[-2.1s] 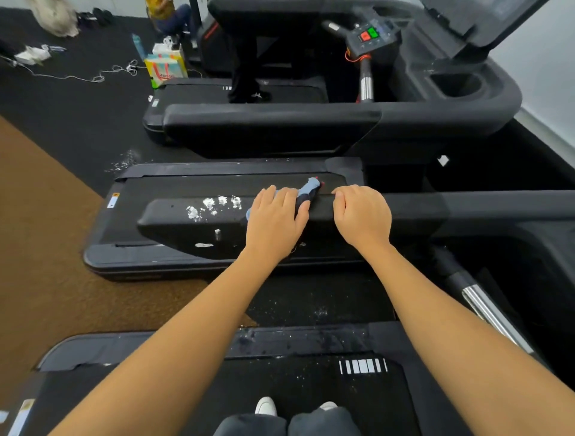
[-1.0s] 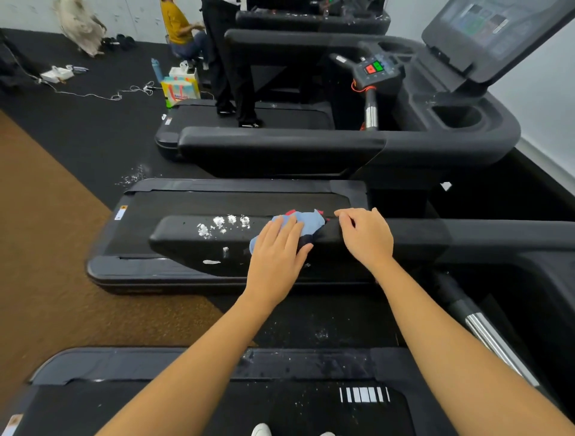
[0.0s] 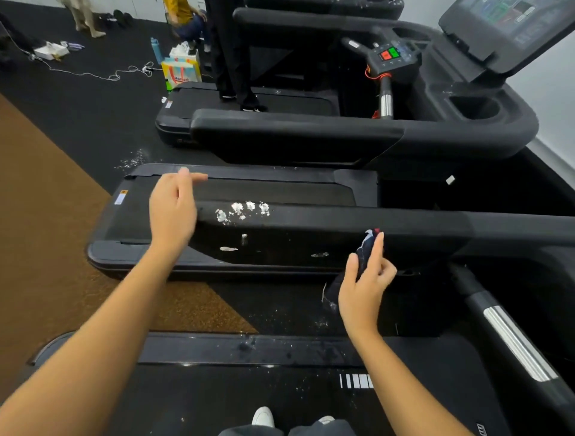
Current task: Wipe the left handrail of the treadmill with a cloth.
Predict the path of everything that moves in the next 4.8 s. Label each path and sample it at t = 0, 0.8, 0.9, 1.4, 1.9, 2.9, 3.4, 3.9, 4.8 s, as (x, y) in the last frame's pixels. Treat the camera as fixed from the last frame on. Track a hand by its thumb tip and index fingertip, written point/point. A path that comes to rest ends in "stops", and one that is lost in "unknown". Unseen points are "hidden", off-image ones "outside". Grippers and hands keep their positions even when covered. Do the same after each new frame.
blue, black and red cloth: (361, 257) (324, 259) (342, 258) (347, 261) (336, 257) (317, 242) (299, 233) (249, 242) (268, 254)
left hand: (181, 168)/(206, 173) (212, 184)/(205, 208) (211, 184)/(205, 207) (209, 185)/(204, 207) (210, 185)/(205, 207) (211, 185)/(207, 207) (210, 185)/(206, 207) (214, 185)/(210, 205) (210, 183)/(206, 205)
right hand: (353, 256)/(387, 234) (307, 274)/(317, 241) (330, 265)/(339, 237) (330, 269)/(354, 241) (339, 275)/(326, 242) (328, 258)/(312, 227) (294, 250)/(301, 216) (262, 254)/(238, 228) (254, 270)/(226, 257)

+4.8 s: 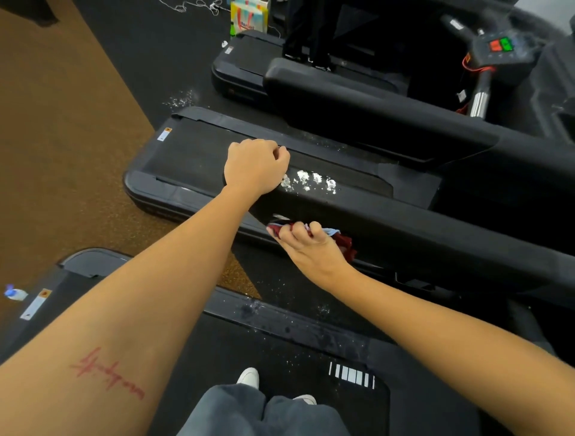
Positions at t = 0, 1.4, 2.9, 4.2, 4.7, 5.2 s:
blue, black and red cloth: (316, 234) (308, 211) (334, 258) (319, 174) (306, 172) (294, 169)
left hand: (280, 142)/(270, 164) (281, 146)/(272, 165) (279, 140)/(276, 154) (340, 176)/(335, 163) (328, 178)/(323, 166) (314, 168)/(309, 157)
right hand: (299, 245)/(271, 224) (293, 221)/(268, 200) (325, 281)/(324, 245) (396, 188)/(392, 217) stops

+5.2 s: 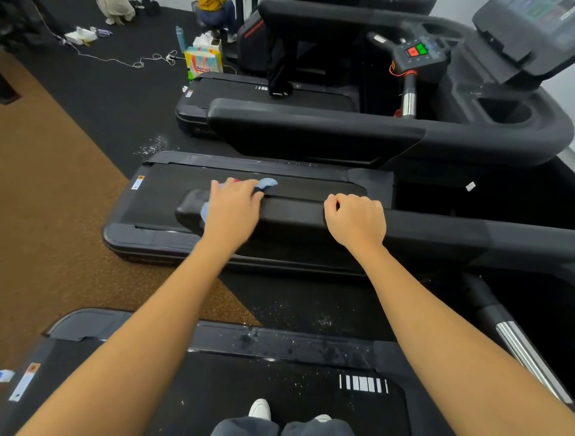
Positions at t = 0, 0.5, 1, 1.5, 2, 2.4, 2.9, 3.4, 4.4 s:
blue, black and red cloth: (239, 194) (243, 196) (237, 198) (234, 200) (201, 194) (162, 186) (257, 210) (257, 207) (240, 233)
left hand: (256, 190)/(252, 181) (259, 193)/(257, 183) (255, 194)/(253, 185) (260, 194)/(257, 193) (217, 187)/(217, 186) (159, 179)/(158, 175) (226, 190)/(239, 172) (133, 212)/(147, 193) (123, 228)/(133, 210)
right hand: (334, 193)/(338, 218) (333, 193)/(336, 217) (334, 195)/(339, 221) (333, 196)/(338, 220) (332, 195)/(338, 219) (333, 193)/(332, 194) (256, 190)/(270, 165) (246, 189)/(256, 168) (237, 253)/(209, 263)

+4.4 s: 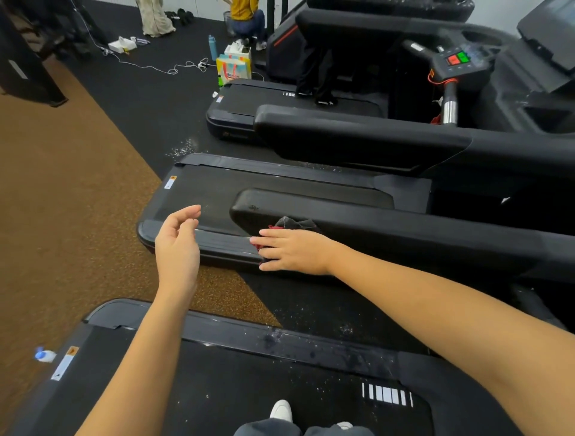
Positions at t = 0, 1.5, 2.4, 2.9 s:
blue, black and red cloth: (287, 232) outside outside outside
left hand: (190, 221)/(199, 206) outside outside outside
right hand: (284, 252)/(257, 259) outside outside outside

